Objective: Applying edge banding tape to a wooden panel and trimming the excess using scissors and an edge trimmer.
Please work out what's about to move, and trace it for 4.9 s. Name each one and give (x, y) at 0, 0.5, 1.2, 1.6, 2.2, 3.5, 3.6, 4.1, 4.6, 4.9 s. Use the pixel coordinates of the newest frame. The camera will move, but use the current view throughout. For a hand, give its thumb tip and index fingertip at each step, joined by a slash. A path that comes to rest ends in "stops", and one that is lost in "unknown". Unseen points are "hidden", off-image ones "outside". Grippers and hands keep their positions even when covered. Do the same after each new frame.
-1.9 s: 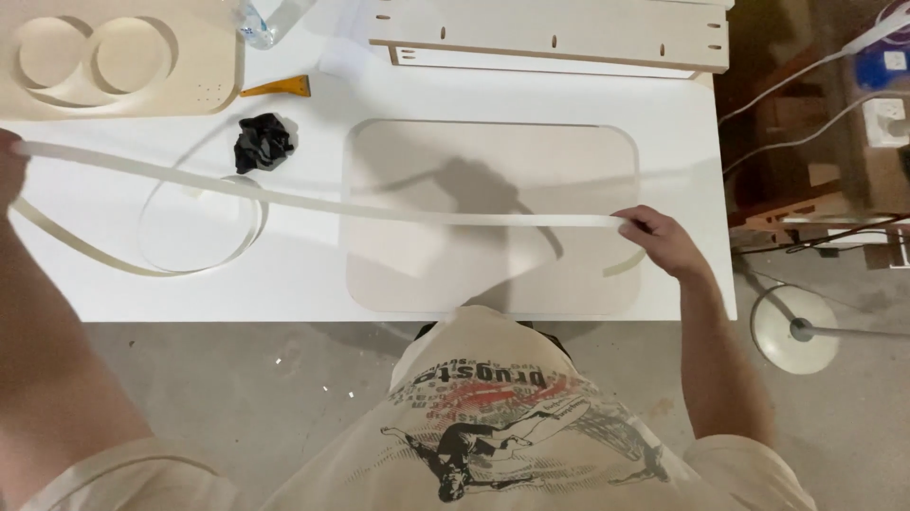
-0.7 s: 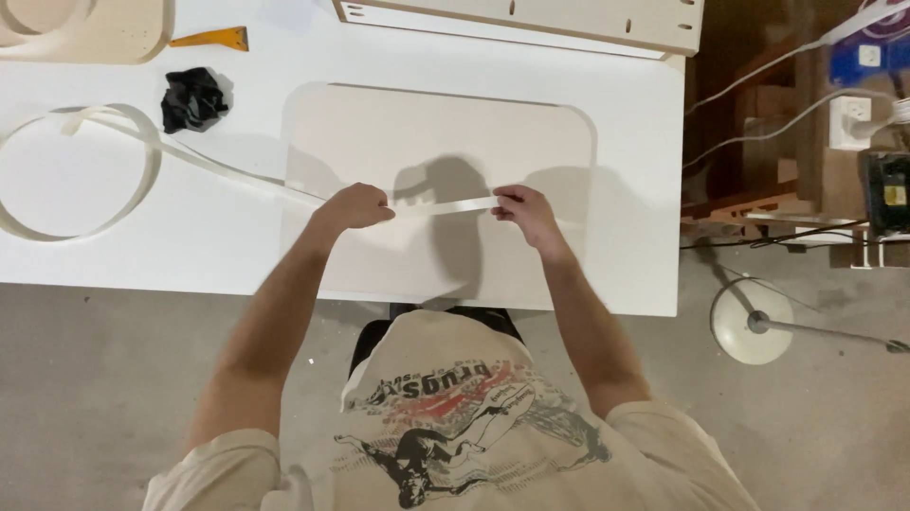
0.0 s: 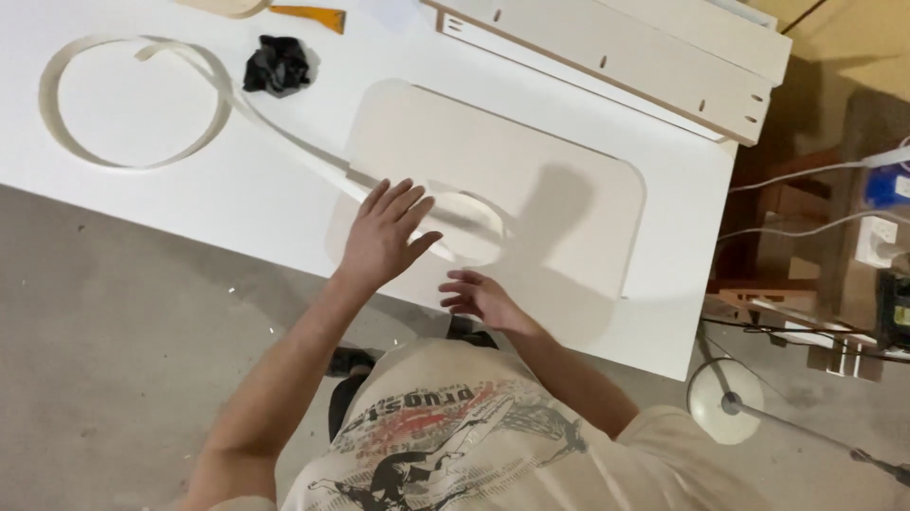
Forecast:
left hand: (433, 236)/(428, 203) (167, 373)/(171, 361) outside outside outside outside outside outside outside outside
right hand: (454, 282)/(451, 271) (303, 301)/(311, 304) outside outside outside outside outside outside outside outside

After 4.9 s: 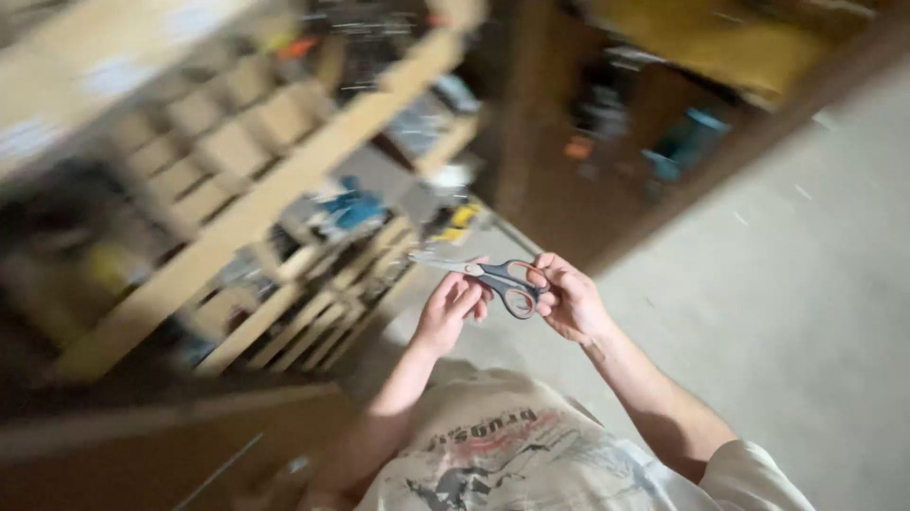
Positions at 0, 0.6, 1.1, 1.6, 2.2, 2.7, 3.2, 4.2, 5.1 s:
black and red scissors: (498, 278) outside outside outside outside outside outside outside outside
left hand: (484, 288)/(488, 267) outside outside outside outside outside outside outside outside
right hand: (549, 273)/(541, 265) outside outside outside outside outside outside outside outside

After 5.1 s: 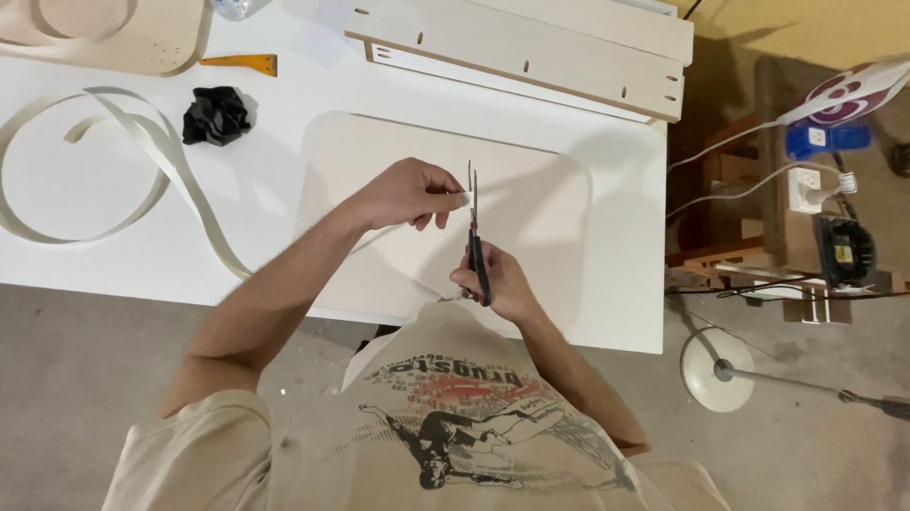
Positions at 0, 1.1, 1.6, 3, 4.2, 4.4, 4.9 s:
long white edge banding strip: (173, 168) (192, 164) (192, 163) (193, 168) (196, 160) (193, 159) (174, 171)
black and red scissors: (475, 241) (478, 235) (479, 235) (479, 238) (496, 231) (507, 228) (506, 182)
left hand: (459, 204)/(462, 207) (464, 202)/(468, 207) (462, 201)/(468, 206) (468, 205)/(469, 211) (462, 204)/(469, 205) (455, 205)/(464, 199) (434, 254)/(438, 250)
right hand: (449, 273)/(464, 272) (453, 268)/(470, 268) (453, 262)/(472, 270) (453, 273)/(468, 272) (468, 254)/(477, 261) (478, 247)/(482, 254) (509, 188)/(515, 188)

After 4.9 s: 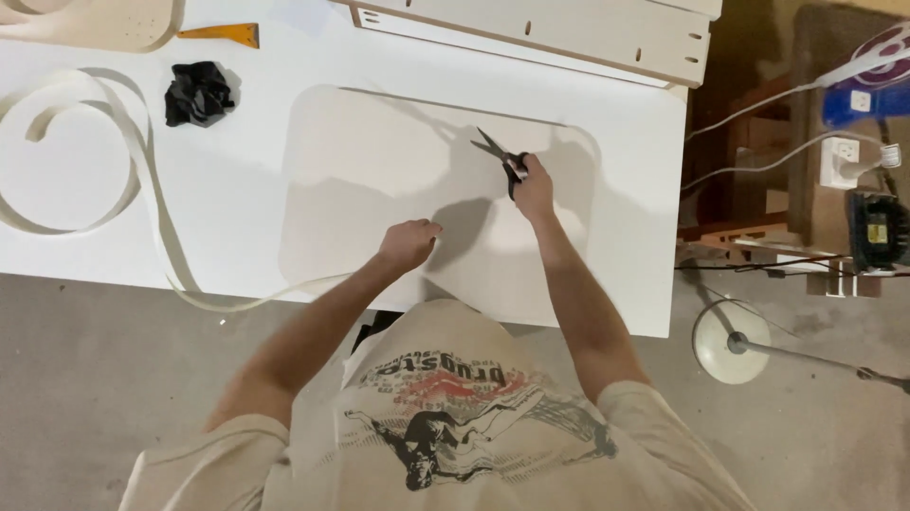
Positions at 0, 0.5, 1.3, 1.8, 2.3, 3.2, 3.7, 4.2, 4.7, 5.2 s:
long white edge banding strip: (142, 170) (134, 177) (159, 237) stops
black and red scissors: (506, 160) (491, 162) (566, 275) (594, 293) (603, 306) (598, 391) (633, 330) (654, 287) stops
small white tape offcut: hidden hidden hidden hidden hidden (548, 387) (531, 379) (622, 367) hidden hidden
left hand: (431, 238)/(437, 232) (443, 245)/(435, 236) (483, 216)/(480, 216) (471, 260)/(476, 242) (499, 316)/(502, 301) (551, 399)/(548, 391) (538, 386)/(530, 382) (629, 373)/(614, 369) (698, 369)/(678, 358) (480, 419)/(478, 413)
right hand: (509, 167)/(516, 166) (503, 176)/(506, 171) (548, 283)/(569, 286) (570, 301)/(584, 306) (566, 316)/(578, 315) (550, 391)/(564, 391) (622, 351)/(629, 348) (646, 353)/(636, 339) (749, 269)/(749, 266) (857, 203)/(848, 209)

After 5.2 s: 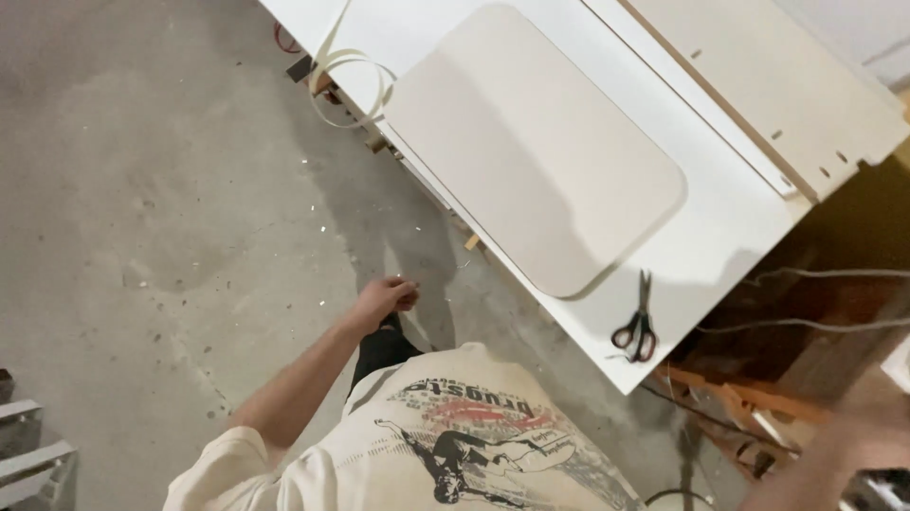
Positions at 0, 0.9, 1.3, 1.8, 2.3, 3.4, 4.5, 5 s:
left hand: (417, 282)/(419, 288) (170, 50)/(170, 60) outside outside outside outside outside outside
right hand: (890, 411)/(878, 413) (228, 62)/(234, 71) outside outside outside outside outside outside

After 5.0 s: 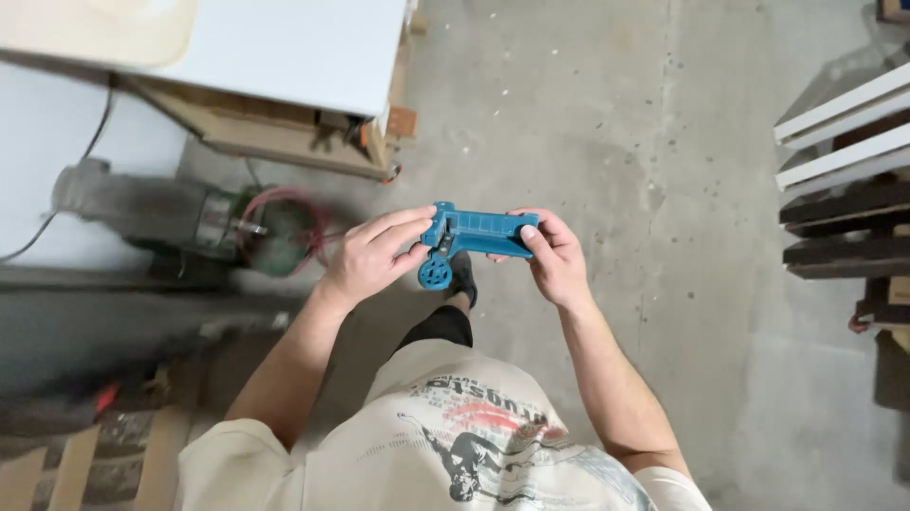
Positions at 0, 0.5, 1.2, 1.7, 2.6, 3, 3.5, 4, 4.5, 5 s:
long white edge banding strip: (372, 116) (372, 116) (372, 116) (410, 148) (325, 144) (318, 128) (332, 127) (336, 122) (334, 118) (343, 107)
blue edge trimmer: (473, 237) outside outside outside outside outside outside outside outside outside
left hand: (428, 239)/(434, 221) outside outside outside outside outside outside outside outside outside
right hand: (526, 227)/(513, 210) outside outside outside outside outside outside outside outside outside

